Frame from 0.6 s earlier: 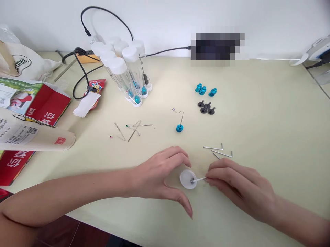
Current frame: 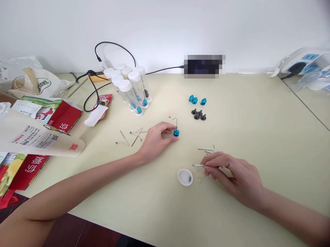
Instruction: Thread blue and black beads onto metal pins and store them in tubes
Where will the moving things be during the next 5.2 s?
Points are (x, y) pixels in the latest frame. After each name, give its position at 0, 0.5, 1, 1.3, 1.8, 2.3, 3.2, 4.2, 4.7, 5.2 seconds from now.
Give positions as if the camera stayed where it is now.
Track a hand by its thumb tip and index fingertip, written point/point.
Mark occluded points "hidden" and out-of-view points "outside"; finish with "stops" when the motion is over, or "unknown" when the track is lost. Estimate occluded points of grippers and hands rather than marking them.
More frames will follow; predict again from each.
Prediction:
silver hex key: (199, 165) (199, 137) (197, 137) (196, 139) (195, 140) (194, 141) (195, 142) (193, 141) (194, 142) (195, 143)
blue bead with bent metal pin: (176, 132) (183, 132) (184, 135) (185, 137) (185, 138) (185, 138) (182, 139) stops
left hand: (178, 138)/(180, 129) (185, 133)/(191, 132) (187, 135)/(190, 135) (188, 138)/(191, 138) (188, 141)/(189, 139) (188, 142)/(188, 140) (186, 142)/(189, 142) stops
right hand: (211, 165)/(210, 170) (207, 143)/(208, 144) (209, 138)/(205, 139) (206, 142)/(202, 143) (206, 144)/(203, 146) (205, 144)/(202, 146) (198, 144)/(195, 143) (207, 141)/(199, 143) (206, 144)/(198, 145) (208, 143)/(199, 141)

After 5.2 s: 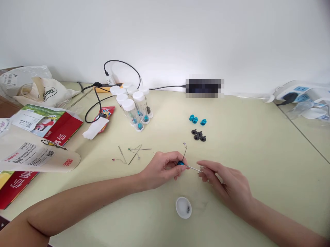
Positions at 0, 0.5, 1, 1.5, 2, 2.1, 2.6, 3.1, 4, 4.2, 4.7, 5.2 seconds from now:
silver hex key: (194, 169) (193, 165) (195, 167) (196, 170) (195, 170) (195, 171) (196, 172) (197, 172) (199, 163) (199, 164) (198, 167) (202, 172)
left hand: (187, 167)/(189, 168) (187, 167)/(189, 168) (188, 168)/(190, 168) (188, 169)/(189, 168) (189, 176)/(189, 171) (189, 175)/(189, 171) (188, 171)/(189, 170) (188, 170)/(190, 170) (191, 164)/(190, 163) stops
right hand: (208, 171)/(198, 166) (207, 169)/(199, 167) (205, 170)/(199, 168) (204, 172)/(203, 176) (208, 172)/(202, 174) (208, 173)/(203, 175) (201, 178)/(196, 172) (206, 172)/(200, 168) (208, 175)/(198, 170) (205, 168)/(199, 173) (205, 168)/(195, 170) (203, 166)/(190, 162)

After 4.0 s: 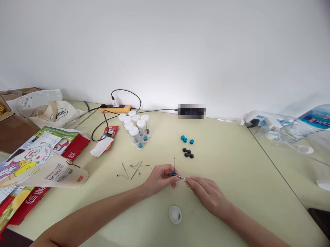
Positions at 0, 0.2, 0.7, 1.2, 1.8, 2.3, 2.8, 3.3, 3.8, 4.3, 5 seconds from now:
silver hex key: (181, 178) (181, 179) (182, 180) (183, 184) (187, 177) (193, 169) stops
blue bead with bent metal pin: (174, 174) (174, 175) (173, 175) (173, 176) (171, 170) (170, 169) (174, 177) (176, 186) hidden hidden (176, 188)
clear plastic tube: (232, 120) (232, 120) (232, 120) (232, 120) (232, 120) (232, 120) (212, 131) (175, 151) stops
white tube cap: (270, 135) (270, 135) (270, 135) (270, 135) (270, 135) (270, 135) (270, 135) (270, 135) hidden hidden (177, 167)
left hand: (180, 179)/(180, 178) (180, 180)/(180, 178) (179, 178)/(179, 179) (179, 178)/(179, 180) (176, 173)/(178, 173) (174, 172)/(176, 172) (178, 183)/(180, 182) (180, 183)/(184, 188) (180, 184)/(183, 189) (180, 184)/(184, 189) (180, 193)/(183, 193)
right hand: (193, 187)/(185, 183) (190, 181)/(186, 185) (190, 181)/(184, 183) (189, 180)/(180, 177) (193, 177)/(186, 172) (219, 130)/(219, 127) (223, 121)/(223, 118) (176, 153)/(176, 146) (253, 131)/(259, 130) unknown

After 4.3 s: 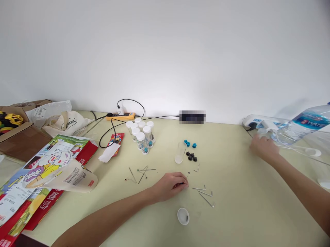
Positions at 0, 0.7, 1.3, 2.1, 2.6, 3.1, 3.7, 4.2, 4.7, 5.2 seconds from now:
silver hex key: (199, 168) (197, 169) (196, 170) (183, 152) (181, 149) (178, 153) (175, 157) stops
blue bead with bent metal pin: hidden (182, 190) (183, 189) (183, 188) (186, 188) (186, 189) (185, 185) (182, 176) (184, 173) (181, 170)
black thumb screw: hidden hidden hidden hidden hidden hidden hidden (201, 160) (197, 165) (193, 172)
left hand: (186, 185)/(190, 190) (186, 194)/(189, 194) (187, 193)/(188, 194) (187, 194)/(189, 193) (188, 192)/(192, 189) (189, 194)/(190, 192) (188, 191)/(188, 184) (183, 180)/(182, 174) (187, 178)/(186, 172) (181, 173)/(181, 168)

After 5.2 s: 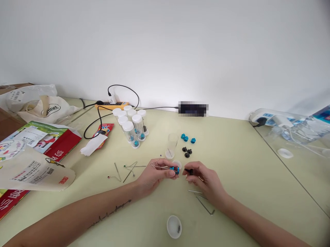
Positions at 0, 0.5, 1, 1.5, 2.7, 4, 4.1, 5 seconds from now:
blue bead with bent metal pin: (175, 169) (177, 177) (176, 181) (177, 183) (177, 183) (175, 179) (175, 177) (174, 175)
black thumb screw: (190, 172) (186, 181) (186, 185) (184, 186) (186, 187) (184, 177) (184, 177) (188, 178)
left hand: (175, 173)/(176, 166) (178, 184)/(178, 175) (177, 188)/(178, 179) (177, 189)/(178, 181) (178, 191)/(178, 182) (176, 183)/(177, 176) (175, 180)/(177, 174) (175, 178)/(176, 172)
right hand: (191, 174)/(183, 167) (192, 183)/(185, 180) (193, 188)/(185, 187) (191, 189)/(186, 188) (191, 191)/(185, 186) (193, 186)/(184, 183) (193, 183)/(185, 184) (192, 180)/(184, 174)

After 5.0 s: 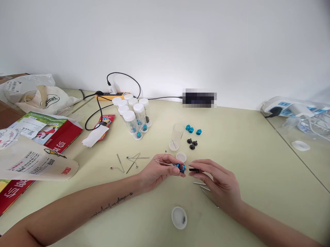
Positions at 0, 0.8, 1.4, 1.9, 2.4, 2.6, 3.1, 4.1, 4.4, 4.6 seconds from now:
blue bead with bent metal pin: (180, 167) (182, 172) (182, 174) stops
black thumb screw: (195, 170) (193, 176) (192, 178) (193, 179) (192, 177) (193, 179) (194, 181) (193, 179) stops
left hand: (180, 170)/(181, 165) (182, 176)/(183, 169) (183, 180)/(183, 172) (183, 182)/(183, 173) stops
right hand: (199, 173)/(190, 167) (199, 177)/(193, 176) (198, 181)/(192, 180) (195, 181)/(193, 179) (194, 181)/(192, 178) (194, 181)/(192, 178) (194, 183)/(193, 178) (195, 181)/(193, 173) (193, 181)/(194, 177) (196, 183)/(192, 182)

